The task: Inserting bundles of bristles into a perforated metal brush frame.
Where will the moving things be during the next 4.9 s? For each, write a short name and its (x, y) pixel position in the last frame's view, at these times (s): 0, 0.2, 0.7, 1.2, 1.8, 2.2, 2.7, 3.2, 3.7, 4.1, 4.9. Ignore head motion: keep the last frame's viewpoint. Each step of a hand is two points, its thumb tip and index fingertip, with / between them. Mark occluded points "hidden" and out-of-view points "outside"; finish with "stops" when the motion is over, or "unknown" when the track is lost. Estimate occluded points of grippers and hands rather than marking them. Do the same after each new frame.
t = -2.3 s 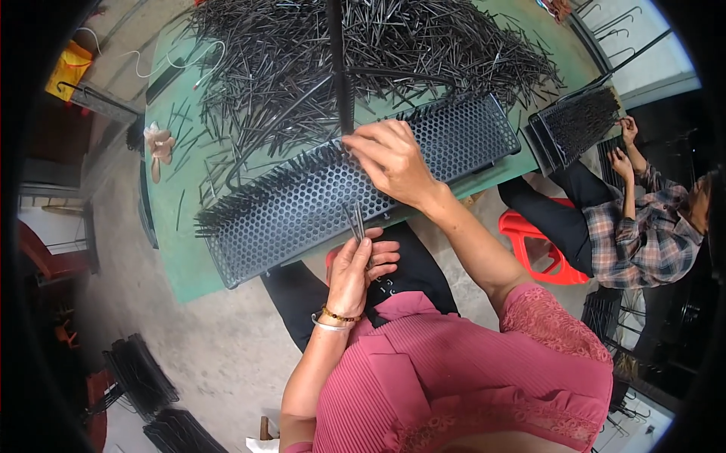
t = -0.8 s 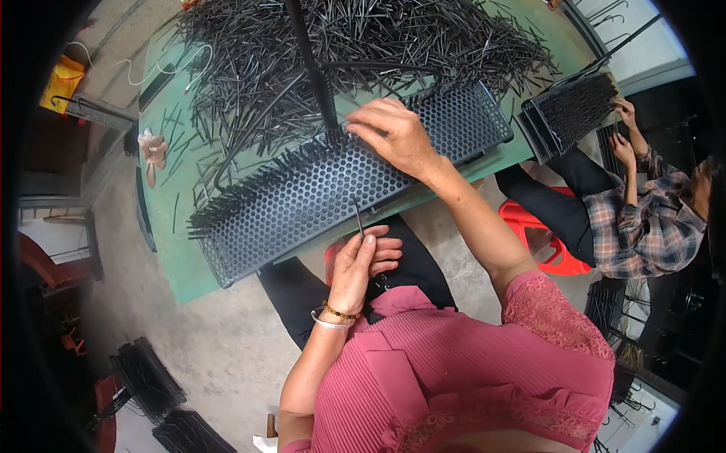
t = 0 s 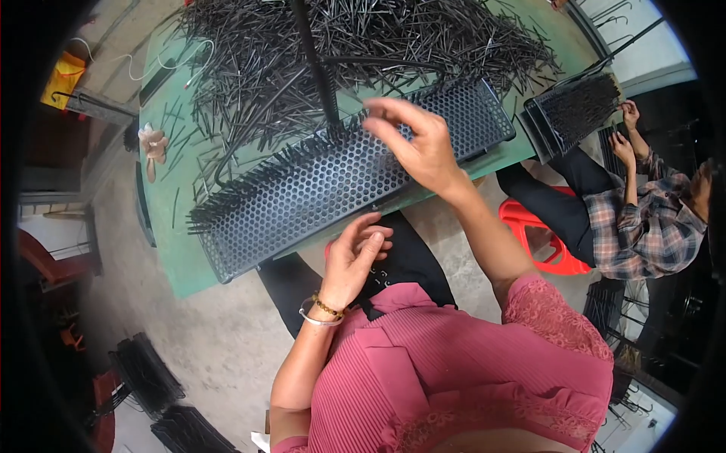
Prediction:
perforated metal brush frame: (352, 176) (352, 176) (352, 176) (345, 171) (355, 161) (348, 160) (355, 165) (359, 167) (382, 154) (373, 154) (370, 173)
left hand: (378, 234)/(378, 217) (350, 231)/(352, 218) (209, 262)/(201, 251) (211, 243)/(204, 232) (211, 236)/(216, 227) (203, 234)/(210, 226) (215, 239)/(220, 230) (217, 247)/(218, 240) (152, 211)/(179, 192) (173, 173)/(173, 171) (211, 170)/(209, 177)
right hand: (374, 125)/(370, 105) (360, 114)/(357, 97) (349, 134)/(342, 117) (349, 142)/(345, 121) (501, 97)/(503, 91) (491, 100)/(495, 110) (500, 102)/(503, 111) (502, 107)/(505, 116) (512, 107)/(516, 110) (505, 105)/(509, 112) (507, 112)/(509, 119)

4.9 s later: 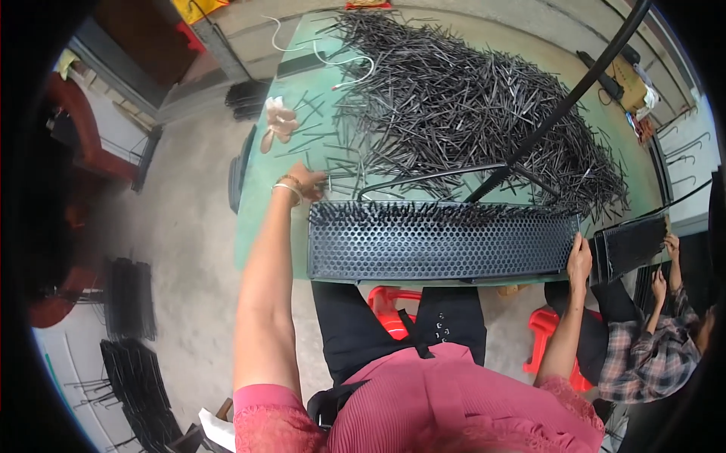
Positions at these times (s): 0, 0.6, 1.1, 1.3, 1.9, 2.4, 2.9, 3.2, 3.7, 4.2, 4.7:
perforated metal brush frame: (446, 242) (448, 253) (451, 256) (448, 258) (450, 264) (445, 265) stops
large bundle of black bristles: hidden hidden hidden hidden hidden hidden hidden (399, 127) (397, 132) (403, 124) (342, 129)
left hand: (326, 175)/(317, 180) (379, 148)/(361, 132) (407, 161)/(435, 110) (401, 174)/(422, 131) (417, 170)/(446, 131) (404, 155)/(413, 150) (392, 164)/(408, 111) (401, 160)/(404, 120) (399, 165)/(399, 131) (392, 131)/(394, 114) (354, 114)/(353, 115)

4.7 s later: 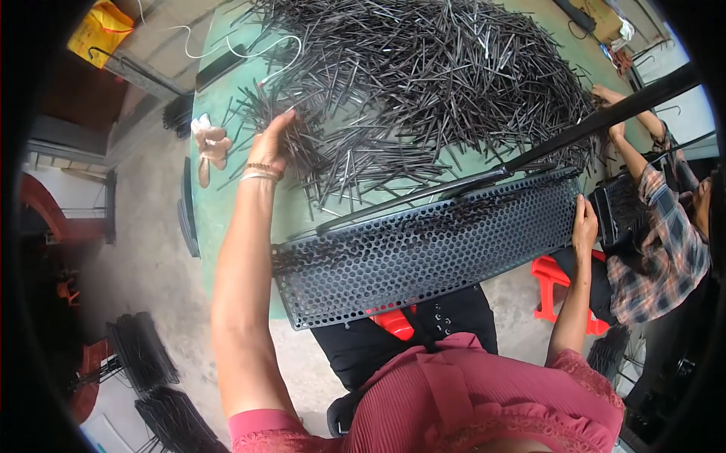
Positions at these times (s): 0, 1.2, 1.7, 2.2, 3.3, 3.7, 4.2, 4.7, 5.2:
perforated metal brush frame: (436, 248) (439, 259) (435, 260) (435, 262) (434, 239) (427, 226) (462, 259) stops
large bundle of black bristles: (284, 134) (253, 148) (259, 157) (270, 138) (245, 166) (230, 136) (427, 322) (433, 346) (450, 317)
left hand: (292, 112)/(293, 111) (263, 135)/(264, 130) (279, 153)/(270, 147) (288, 138)/(285, 135) (257, 158)/(250, 154) (224, 108)/(232, 111) (440, 305)/(442, 303) (448, 334)/(444, 328) (466, 304)/(464, 297)
right hand: (581, 197)/(579, 199) (585, 196)/(583, 198) (584, 196)/(582, 197) (585, 196)/(583, 198) (581, 192)/(580, 192) (576, 187)/(575, 188) (470, 328)/(485, 300) (474, 302)/(470, 295) (514, 197)/(507, 186)

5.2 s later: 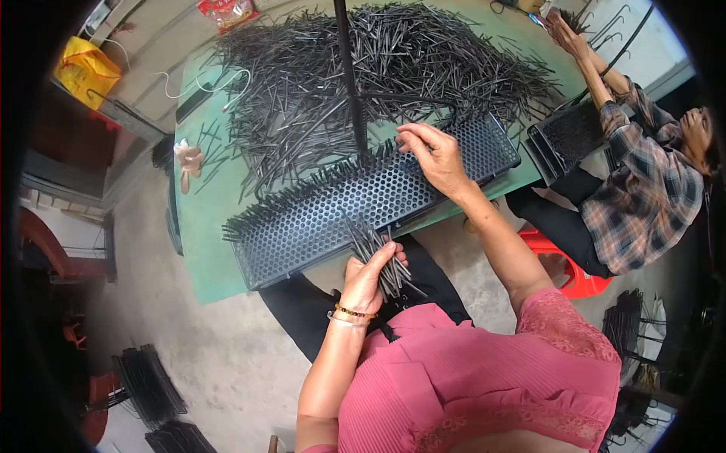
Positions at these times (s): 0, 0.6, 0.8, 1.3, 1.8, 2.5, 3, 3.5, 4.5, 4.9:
large bundle of black bristles: (381, 260) (381, 262) (376, 264) (380, 263) (367, 268) (317, 291) (358, 269) (372, 260) (379, 260) (379, 258)
left hand: (392, 244)/(392, 240) (395, 255)/(395, 250) (394, 261)/(391, 248) (401, 269)/(392, 234) (387, 274)/(388, 254) (329, 288)/(335, 275) (374, 261)/(375, 249) (381, 245)/(384, 242) (392, 253)/(392, 248) (394, 251)/(394, 245)
right hand: (407, 135)/(401, 130) (396, 147)/(388, 138) (393, 156)/(379, 143) (386, 187)/(377, 175) (385, 226)/(362, 225) (353, 250)/(345, 241) (360, 245)/(358, 241) (417, 152)/(410, 150) (396, 139)/(395, 131) (395, 143)/(394, 133)

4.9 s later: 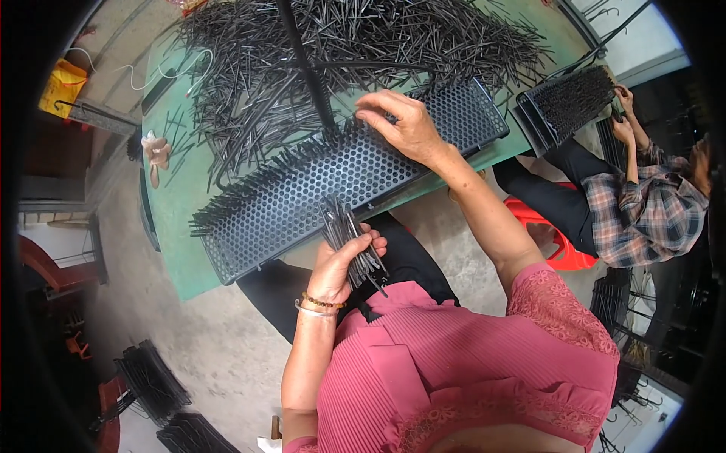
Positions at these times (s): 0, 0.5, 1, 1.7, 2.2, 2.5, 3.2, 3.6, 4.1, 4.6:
right hand: (364, 115)/(363, 104) (364, 119)/(363, 106) (372, 111)/(370, 98) (367, 119)/(367, 109) (368, 111)/(370, 102) (371, 114)/(370, 102) (369, 194)/(365, 191) (369, 107)/(365, 100) (368, 112)/(364, 107) (362, 127)/(354, 111)

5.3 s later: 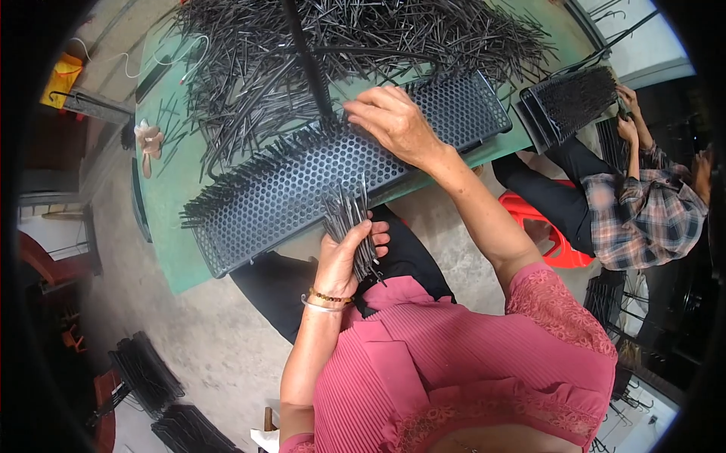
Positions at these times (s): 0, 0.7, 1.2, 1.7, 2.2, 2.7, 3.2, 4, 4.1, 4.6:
right hand: (357, 120)/(351, 107) (362, 113)/(350, 103) (359, 119)/(343, 114) (361, 124)/(346, 116) (358, 121)/(352, 110) (372, 111)/(365, 103) (371, 115)/(356, 108) (404, 87)/(389, 78) (405, 85)/(392, 77) (370, 116)/(370, 104)

